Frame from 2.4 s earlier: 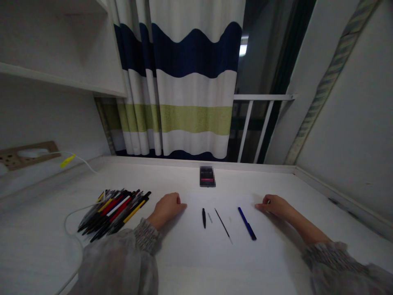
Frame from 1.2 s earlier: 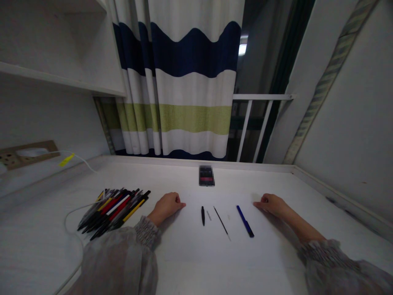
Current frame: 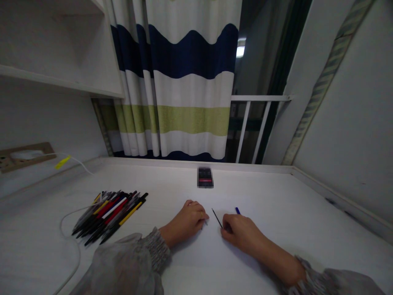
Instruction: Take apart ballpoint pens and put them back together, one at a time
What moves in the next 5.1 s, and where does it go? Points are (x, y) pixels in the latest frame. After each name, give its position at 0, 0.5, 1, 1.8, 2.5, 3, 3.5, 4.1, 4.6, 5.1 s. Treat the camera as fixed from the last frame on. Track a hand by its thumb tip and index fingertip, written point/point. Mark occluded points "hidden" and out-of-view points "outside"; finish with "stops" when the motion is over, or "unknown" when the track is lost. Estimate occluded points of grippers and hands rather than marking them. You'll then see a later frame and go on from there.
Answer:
black pen grip section: (197, 223) (197, 223) (197, 223) (197, 223) (197, 223) (197, 223) (197, 223) (193, 205) stops
thin ink refill: (219, 221) (217, 223) (218, 222) (212, 218) (214, 218) (214, 217) (220, 209) (217, 211) (216, 214) (217, 215)
small metal spring: hidden hidden (207, 210) (202, 205) (205, 206) (208, 209) (214, 196) (209, 200) (207, 204) (207, 207)
left hand: (205, 221)/(211, 222) (208, 227)/(209, 231) (206, 210)/(209, 209) (200, 196)/(199, 197) (204, 200)/(202, 202) (207, 208)/(207, 206) (199, 207)/(189, 210) (197, 208)/(195, 208) (195, 205)/(196, 202) (194, 205)/(198, 204)
right hand: (224, 230)/(225, 231) (225, 227)/(223, 226) (226, 229)/(224, 226) (221, 228)/(217, 229) (220, 225)/(216, 227) (220, 223)/(216, 225) (224, 216)/(222, 219) (222, 218)/(219, 220) stops

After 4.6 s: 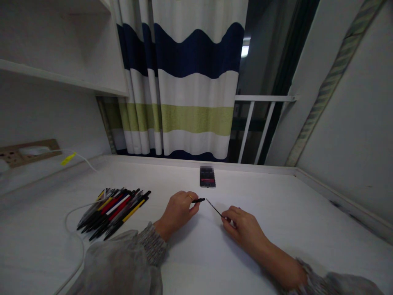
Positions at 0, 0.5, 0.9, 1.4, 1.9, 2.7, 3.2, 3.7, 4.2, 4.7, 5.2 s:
black pen grip section: (198, 201) (198, 202) (200, 204) (204, 208) (207, 211) hidden hidden (200, 207) (205, 217) (206, 218) (200, 208)
blue pen barrel: (240, 211) (240, 211) (240, 211) (240, 211) (240, 211) (240, 211) (240, 211) (240, 211) (240, 211) (243, 217) (246, 223)
thin ink refill: (219, 213) (219, 215) (219, 213) (216, 212) (218, 212) (215, 216) (212, 208) (211, 204) (216, 214) (217, 216) (209, 201)
small clear plastic pen piece: hidden hidden hidden hidden hidden hidden hidden hidden (223, 213) (224, 214) (215, 197)
left hand: (198, 204)/(199, 201) (197, 204)/(201, 203) (198, 204)/(201, 205) (205, 209)/(207, 208) (208, 213)/(212, 212) (209, 217)/(210, 220) (207, 209)/(208, 214) (208, 209)/(209, 210) (218, 220)/(215, 222) (217, 219)/(215, 225) (210, 208)/(209, 214)
right hand: (225, 219)/(220, 220) (225, 220)/(221, 222) (226, 218)/(222, 220) (224, 216)/(220, 215) (224, 215)/(219, 212) (222, 218)/(218, 220) (234, 208)/(231, 208) (230, 218)/(228, 220) (221, 223)/(218, 225) (223, 223)/(218, 214) (242, 214)/(244, 217)

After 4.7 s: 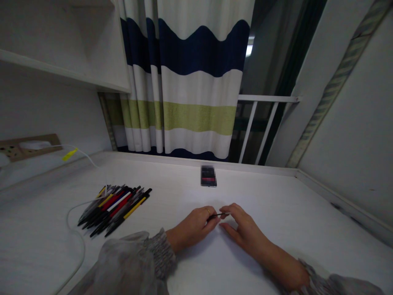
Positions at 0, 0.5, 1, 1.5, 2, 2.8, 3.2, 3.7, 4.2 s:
black pen grip section: (211, 217) (204, 207) (203, 208) (205, 211) (205, 210) (205, 209) (206, 209) (207, 213) (207, 214)
blue pen barrel: (244, 217) (247, 222) (228, 219) (228, 221) (228, 218) (232, 208) (228, 211) (222, 215) (221, 217)
thin ink refill: (219, 215) (211, 200) (210, 201) (212, 206) (213, 206) (212, 205) (212, 210) hidden hidden
small clear plastic pen piece: (226, 213) (217, 196) (217, 196) (219, 202) (220, 202) (218, 205) hidden hidden hidden
left hand: (219, 219)/(217, 224) (212, 207)/(211, 213) (213, 207)/(213, 212) (216, 212)/(216, 215) (215, 214)/(216, 213) (210, 208)/(210, 210) (205, 212)/(211, 208) (209, 217)/(212, 213) (210, 219)/(213, 211)
right hand: (225, 222)/(220, 213) (243, 214)/(245, 217) (227, 219)/(227, 221) (225, 221)/(226, 223) (226, 219)/(225, 221) (231, 211)/(227, 210) (230, 213)/(225, 212) (226, 217)/(220, 216) (226, 219)/(219, 217)

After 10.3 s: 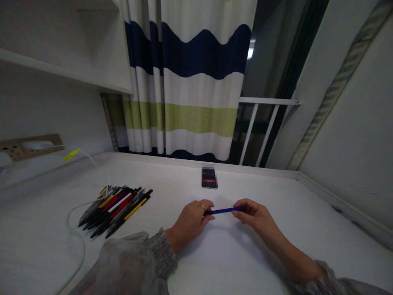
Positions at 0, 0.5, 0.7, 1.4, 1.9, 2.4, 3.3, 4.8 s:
black pen grip section: (208, 213) (256, 228) (260, 227) (259, 227) (251, 218) (223, 199) (205, 197) (212, 196)
blue pen barrel: (230, 210) (266, 204) (272, 203) (275, 205) (273, 207) (249, 197) (218, 189) (225, 182)
left hand: (212, 219)/(214, 209) (205, 216)/(206, 208) (208, 217)/(207, 214) (209, 220)/(199, 200) (211, 217)/(198, 202) stops
right hand: (231, 213)/(232, 209) (271, 186)/(265, 190) (277, 187)/(270, 192) (279, 189)/(271, 190) (269, 189)/(273, 200) (231, 194)/(232, 195) (201, 192)/(204, 198) (210, 182)/(210, 194)

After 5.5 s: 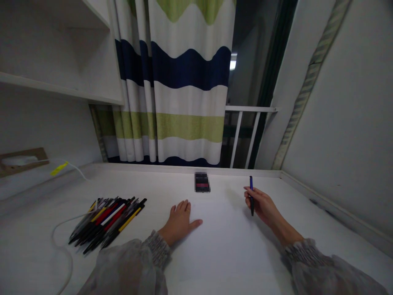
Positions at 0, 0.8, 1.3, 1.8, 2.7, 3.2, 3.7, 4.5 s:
black pen grip section: (252, 206) (261, 210) hidden hidden hidden hidden hidden (337, 221)
blue pen barrel: (251, 187) (258, 189) (296, 193) (314, 204) (317, 205) hidden hidden (319, 208)
left hand: (201, 220)/(190, 204) (197, 219)/(186, 202) (194, 217)/(183, 201) (193, 217)/(183, 202) (191, 218)/(182, 203) (190, 221)/(183, 205) (184, 211)/(180, 201) (143, 205)/(145, 207)
right hand: (246, 190)/(246, 189) (249, 192)/(256, 179) (303, 204)/(299, 203) (328, 212)/(324, 214) (330, 212)/(328, 215) unknown

